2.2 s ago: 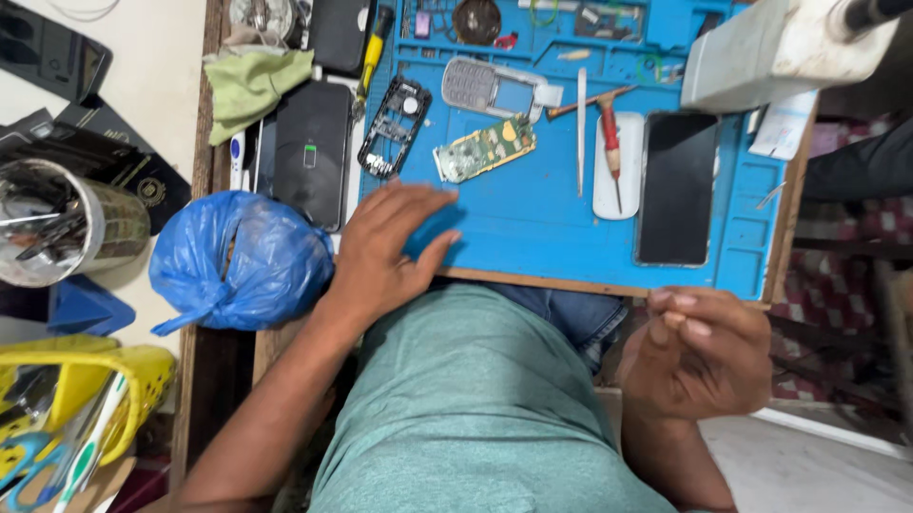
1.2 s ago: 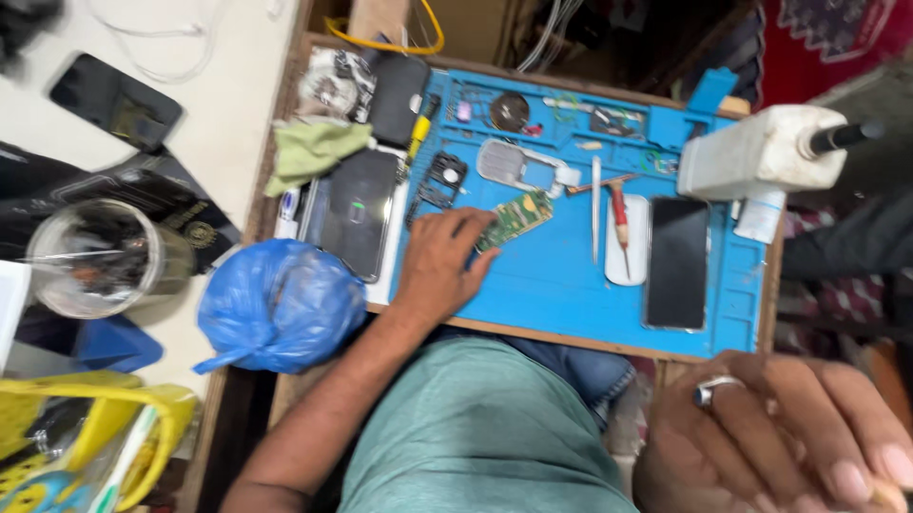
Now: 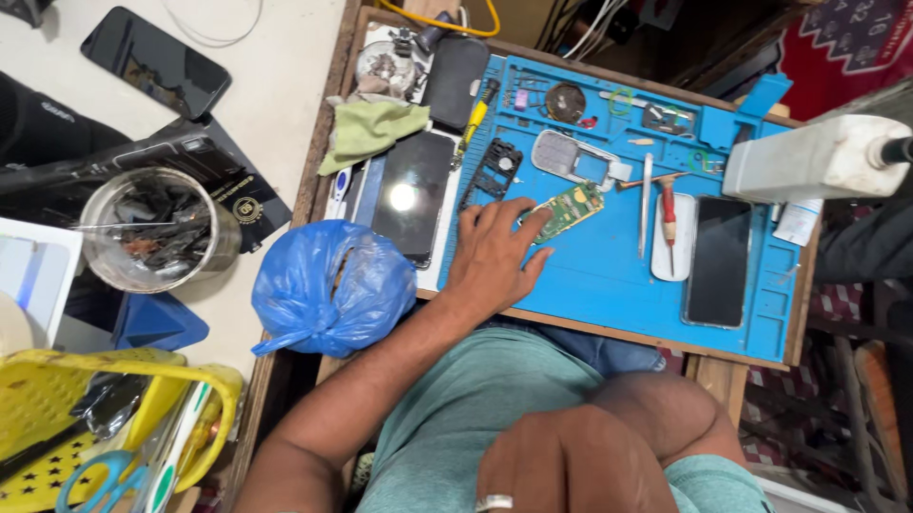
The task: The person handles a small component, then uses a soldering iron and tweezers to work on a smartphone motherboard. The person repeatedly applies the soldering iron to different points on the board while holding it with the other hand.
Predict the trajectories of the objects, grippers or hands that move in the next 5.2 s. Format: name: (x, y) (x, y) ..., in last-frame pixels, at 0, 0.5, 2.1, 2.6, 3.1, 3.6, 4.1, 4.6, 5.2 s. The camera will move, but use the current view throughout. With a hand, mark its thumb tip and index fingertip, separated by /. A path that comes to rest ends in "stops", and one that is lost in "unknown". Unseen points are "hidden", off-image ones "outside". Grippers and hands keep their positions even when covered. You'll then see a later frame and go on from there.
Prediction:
yellow soldering iron: hidden hidden (889, 273) (800, 269) (760, 288) (794, 302) (746, 295) (680, 279) (674, 285)
dark solder wire spool: hidden hidden hidden hidden hidden (340, 120) (358, 73) (349, 81) (337, 91)
left hand: (547, 256)/(549, 215) (543, 249)/(548, 219) (531, 243)/(538, 231) (446, 22)/(445, 3) outside (357, 138)/(347, 111) (383, 91)/(364, 69) (451, 112)/(433, 78) (555, 236)/(555, 219)
right hand: outside outside outside/(878, 260) (857, 338)/(802, 287) (812, 348)/(767, 298) (832, 375)/(789, 319) (769, 327)/(762, 295) (671, 285)/(694, 272) (667, 287)/(684, 283)

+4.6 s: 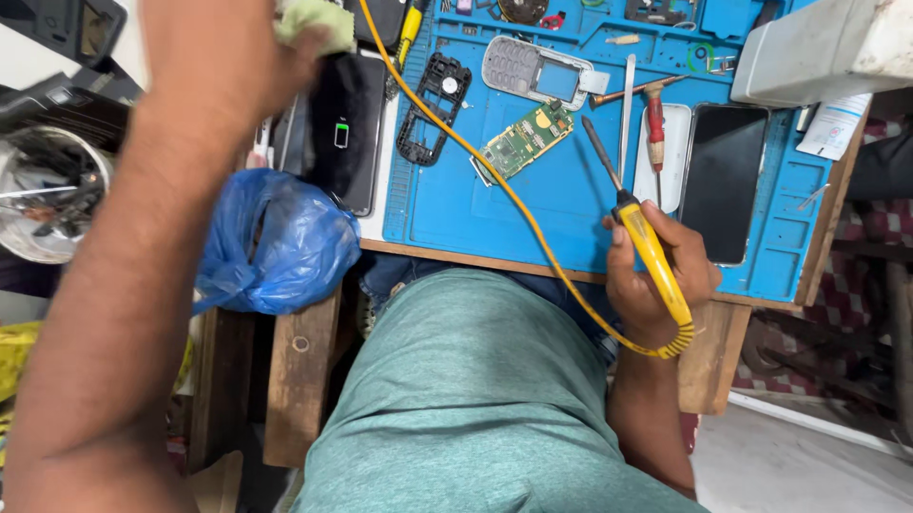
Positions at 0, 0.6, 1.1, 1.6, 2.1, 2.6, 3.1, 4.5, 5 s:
dark solder wire spool: (248, 27) (245, 49) stops
left hand: (321, 42)/outside (470, 180)/(467, 159) (373, 65)/(354, 49) (324, 52)/(319, 32) (330, 55)/(314, 44) (345, 52)/(327, 23) (370, 70)/(363, 51) unknown
right hand: (622, 224)/(648, 206) (616, 227)/(639, 221) (631, 225)/(655, 216) (612, 223)/(641, 213) (611, 224)/(636, 213) (606, 229)/(628, 216) (616, 232)/(639, 217) (617, 236)/(640, 226) (624, 240)/(649, 230)

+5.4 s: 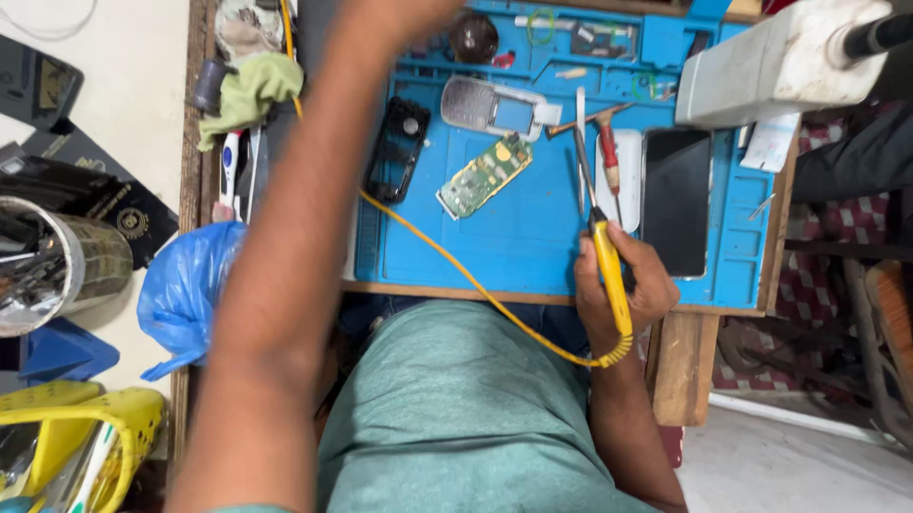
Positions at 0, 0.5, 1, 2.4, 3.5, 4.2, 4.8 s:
yellow soldering iron: (601, 231) (570, 232) (566, 243) (545, 244) (547, 244) (560, 241) (573, 238)
right hand: (587, 239)/(611, 224) (562, 241)/(582, 226) (559, 247)/(573, 239) (539, 252)/(545, 239) (541, 264)/(537, 238) (558, 251)/(556, 238) (573, 254)/(567, 232)

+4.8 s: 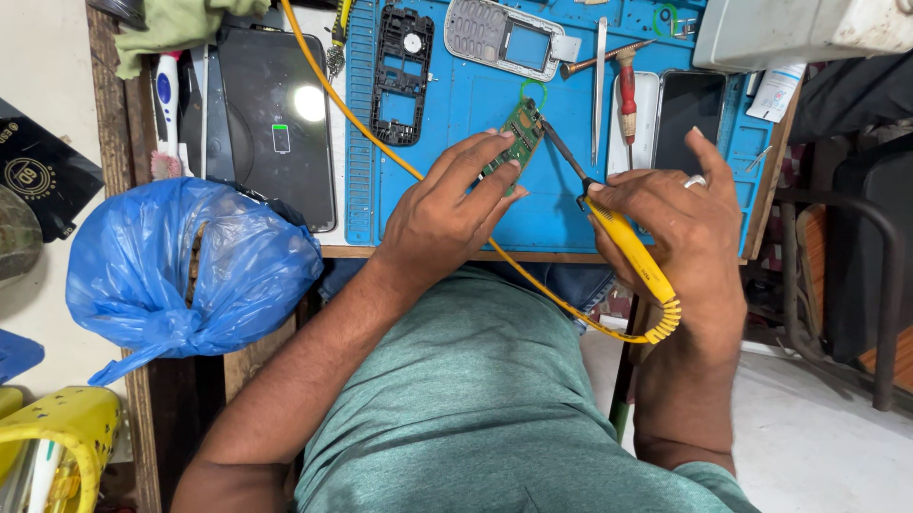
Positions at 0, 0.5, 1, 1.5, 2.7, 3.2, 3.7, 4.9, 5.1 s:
yellow soldering iron: (598, 204) (585, 208) (577, 209) (576, 210) (593, 199) (597, 183) stops
right hand: (595, 221)/(594, 197) (584, 221)/(579, 200) (584, 221)/(568, 204) (582, 223)/(567, 208) (596, 210)/(583, 190) (606, 193)/(591, 172) (602, 185)/(593, 170) (592, 187)/(597, 176) (589, 187)/(594, 176)

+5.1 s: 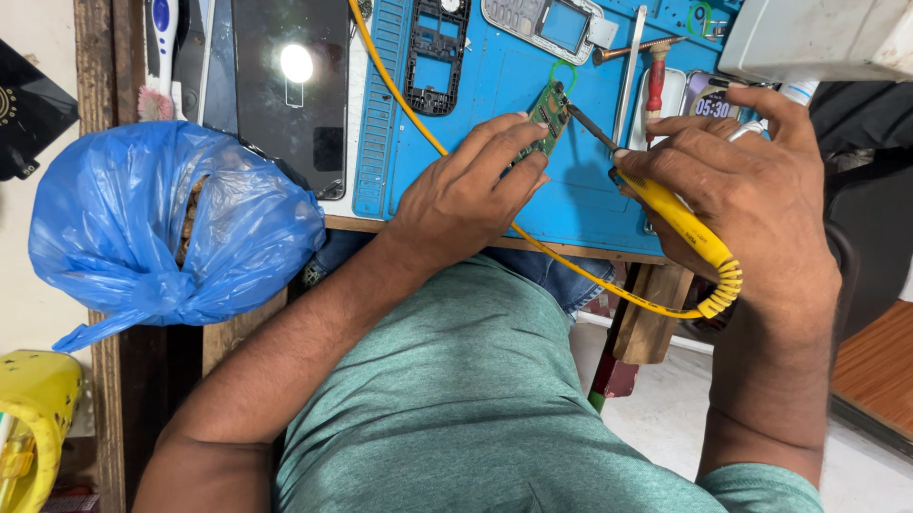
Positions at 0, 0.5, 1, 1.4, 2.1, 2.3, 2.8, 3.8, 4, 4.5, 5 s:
yellow soldering iron: (631, 174) (630, 175) (631, 176) (627, 180) (628, 183) (625, 190) (670, 188) (547, 54) outside outside (423, 20)
left hand: (541, 179)/(535, 158) (542, 180)/(535, 155) (544, 186)/(533, 158) (536, 175)/(532, 151) (522, 177)/(524, 129) (524, 177)/(528, 133) (525, 178)/(526, 134) (542, 173)/(531, 135) (480, 123)/(497, 85) (428, 113)/(424, 79) (452, 127)/(436, 101)
right hand: (623, 175)/(630, 164) (628, 179)/(631, 164) (626, 184)/(633, 169) (619, 191)/(625, 175) (617, 201)/(624, 172) (616, 206)/(625, 178) (658, 186)/(679, 183) (534, 123)/(568, 54) (613, 102)/(631, 59) (654, 104)/(666, 104) (644, 81)/(654, 95)

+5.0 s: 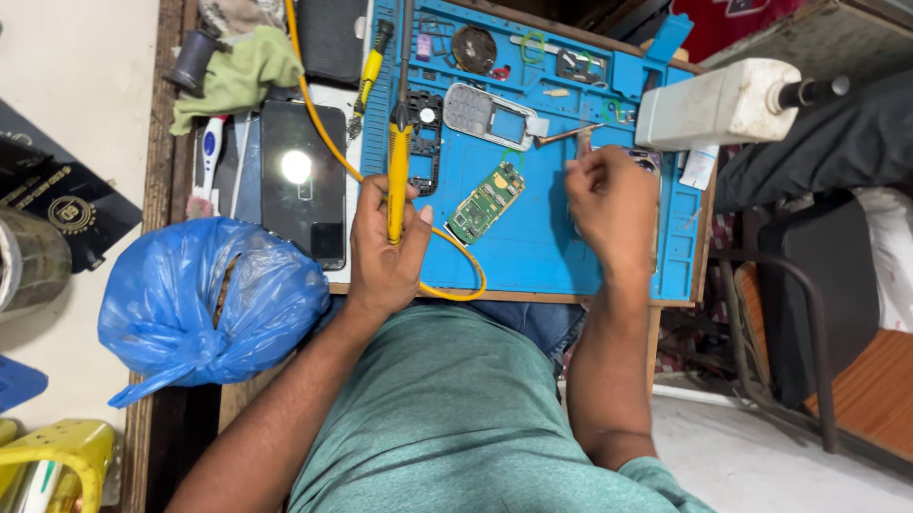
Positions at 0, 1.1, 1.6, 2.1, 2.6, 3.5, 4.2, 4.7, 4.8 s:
yellow soldering iron: (399, 140) (402, 123) (408, 124) (415, 126) (415, 129) (467, 136) (493, 137) stops
green phone circuit board: (485, 204) (485, 204) (485, 204) (485, 204) (485, 204) (485, 204) (498, 192) stops
metal tweezers: hidden (535, 76) (535, 75) (534, 78) (537, 77) (585, 212) (568, 209) stops
left hand: (428, 210)/(414, 193) (432, 200)/(419, 183) (434, 202)/(421, 185) (439, 204)/(425, 186) (449, 212)/(425, 186) (488, 233)/(449, 181) (492, 236)/(460, 182) stops
right hand: (573, 161)/(584, 171) (512, 68)/(526, 64) (512, 67)/(525, 64) (512, 70)/(524, 70) (513, 68)/(524, 67) (568, 198)/(581, 196) (552, 202)/(559, 198) stops

